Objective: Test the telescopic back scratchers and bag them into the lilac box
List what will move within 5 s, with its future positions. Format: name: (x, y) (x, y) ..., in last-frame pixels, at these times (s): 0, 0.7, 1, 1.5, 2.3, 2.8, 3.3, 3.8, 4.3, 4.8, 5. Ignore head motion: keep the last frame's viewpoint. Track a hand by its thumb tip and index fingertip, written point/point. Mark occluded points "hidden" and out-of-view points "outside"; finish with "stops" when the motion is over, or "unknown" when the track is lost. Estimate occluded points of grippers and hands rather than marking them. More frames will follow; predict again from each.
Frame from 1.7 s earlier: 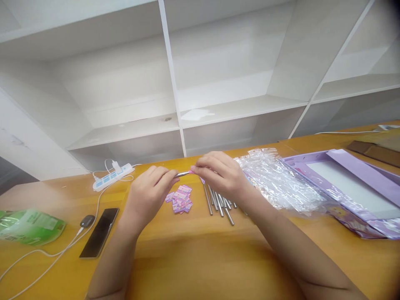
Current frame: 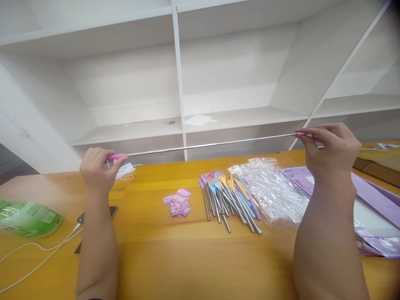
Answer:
pink telescopic back scratcher: (206, 145) (203, 148) (202, 150) (192, 164) (189, 172) (188, 171) (191, 157) (195, 151) (210, 143) (210, 143) (216, 142)
left hand: (129, 156)/(116, 157) (148, 157)/(142, 159) (148, 156)/(142, 159) (174, 167)/(168, 170) (180, 174)/(183, 170) (179, 173)/(178, 173) (158, 162)/(159, 162) (141, 156)/(142, 156) (127, 155)/(126, 153) (125, 153)/(122, 153) (129, 155)/(127, 155)
right hand: (294, 133)/(296, 131) (270, 138)/(267, 139) (266, 141)/(266, 142) (216, 158)/(212, 161) (199, 169)/(200, 171) (203, 168)/(201, 172) (225, 153)/(227, 156) (247, 143)/(248, 145) (298, 128)/(305, 133) (298, 131)/(305, 129) (308, 128)/(316, 127)

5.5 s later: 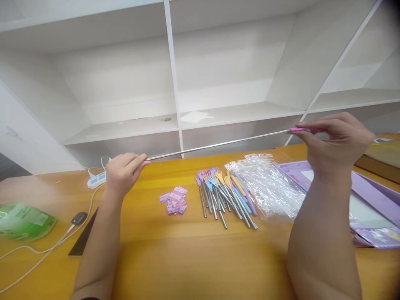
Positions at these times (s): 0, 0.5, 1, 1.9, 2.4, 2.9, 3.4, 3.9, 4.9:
pink telescopic back scratcher: (216, 145) (210, 146) (200, 154) (185, 176) (184, 175) (185, 161) (189, 145) (200, 142) (199, 141)
left hand: (146, 160)/(146, 159) (145, 160)/(146, 159) (155, 165)/(155, 165) (180, 179)/(178, 180) (179, 177)/(180, 173) (159, 165)/(159, 166) (125, 154)/(126, 155) (115, 154)/(115, 154) (112, 152)/(113, 153)
right hand: (289, 125)/(300, 125) (278, 130)/(284, 130) (247, 141)/(251, 143) (193, 175)/(202, 179) (191, 173)/(197, 176) (216, 156)/(220, 159) (257, 135)/(262, 136) (291, 124)/(296, 128) (293, 126)/(295, 127)

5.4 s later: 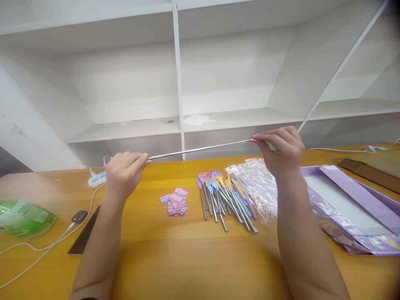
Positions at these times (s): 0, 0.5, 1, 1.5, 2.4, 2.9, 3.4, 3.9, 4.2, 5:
pink telescopic back scratcher: (199, 150) (197, 154) (194, 155) (185, 175) (179, 171) (181, 172) (184, 175) (184, 176) (185, 176) (179, 167)
left hand: (145, 159)/(146, 159) (154, 162)/(156, 162) (155, 164)/(157, 165) (181, 175)/(181, 178) (177, 174)/(178, 172) (180, 175)/(180, 174) (183, 177)/(182, 177) (183, 178)/(181, 178) (184, 178)/(182, 178) (184, 176)/(189, 168)
right hand: (255, 139)/(255, 140) (242, 144)/(241, 146) (235, 147)/(235, 151) (196, 171)/(196, 177) (246, 165)/(252, 166) (241, 178)/(243, 180) (246, 180)/(253, 175) (250, 183)/(258, 175) (261, 175)/(266, 170) (225, 158)/(207, 158)

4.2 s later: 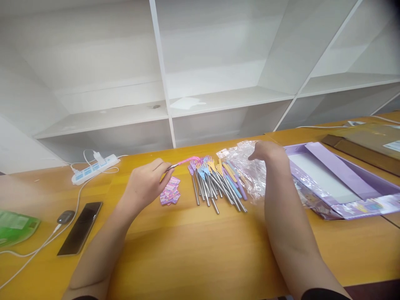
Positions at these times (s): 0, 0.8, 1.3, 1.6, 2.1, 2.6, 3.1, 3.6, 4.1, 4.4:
pink telescopic back scratcher: (172, 167) (163, 159) (173, 165) (175, 169) (189, 166) (198, 177) (202, 156) (199, 156) (197, 157) (198, 159)
clear plastic sleeve bag: hidden (203, 150) (179, 162) (184, 173) (134, 151) (121, 155) (132, 166) (135, 164) (139, 164) (145, 166)
left hand: (171, 169)/(169, 169) (169, 168)/(175, 158) (184, 178)/(179, 185) (184, 175)/(177, 184) (129, 147)/(131, 155) (162, 170)/(162, 150) (161, 173)/(155, 152) (163, 174)/(153, 145) (152, 161)/(157, 149) (156, 162)/(162, 156)
right hand: (250, 158)/(255, 152) (212, 145)/(192, 146) (193, 147)/(183, 152) (173, 160)/(173, 165) (179, 159)/(175, 161) (177, 170)/(173, 171) (198, 157)/(193, 160) (192, 157)/(190, 159) (190, 157)/(182, 157) (188, 160)/(180, 156)

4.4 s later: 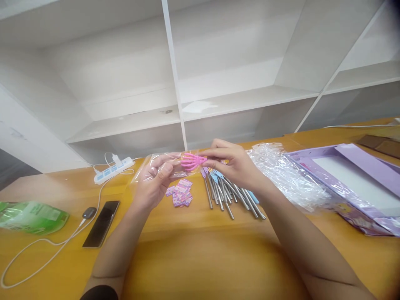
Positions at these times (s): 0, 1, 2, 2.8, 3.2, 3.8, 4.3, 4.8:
pink telescopic back scratcher: (212, 161) (205, 167) (179, 162) (167, 166) (157, 169) (157, 167) (156, 166) (159, 169)
clear plastic sleeve bag: (162, 167) (173, 170) (156, 167) (155, 168) (151, 166) stops
left hand: (172, 163)/(177, 158) (189, 169)/(191, 166) (173, 161)/(180, 159) (180, 164)/(187, 164) (186, 169)/(191, 168) (189, 169)/(191, 165) (191, 174)/(191, 167) (198, 182)/(197, 178)
right hand: (202, 162)/(194, 158) (200, 169)/(196, 147) (207, 160)/(207, 160) (204, 165)/(204, 169) (197, 170)/(197, 162) (192, 170)/(192, 156) (192, 174)/(189, 163) (191, 175)/(191, 170)

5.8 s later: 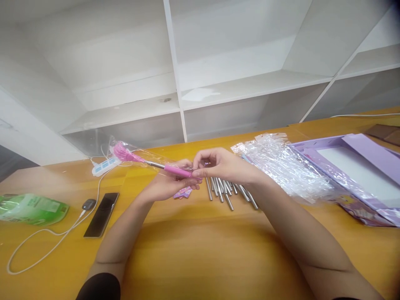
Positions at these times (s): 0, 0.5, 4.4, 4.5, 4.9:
pink telescopic back scratcher: (158, 166) (162, 161) (187, 197) (187, 197) (185, 199)
clear plastic sleeve bag: (148, 159) (149, 152) (188, 192) stops
left hand: (200, 181)/(196, 178) (200, 183)/(196, 177) (187, 178)/(186, 180) (186, 177)/(184, 180) (179, 171)/(180, 176)

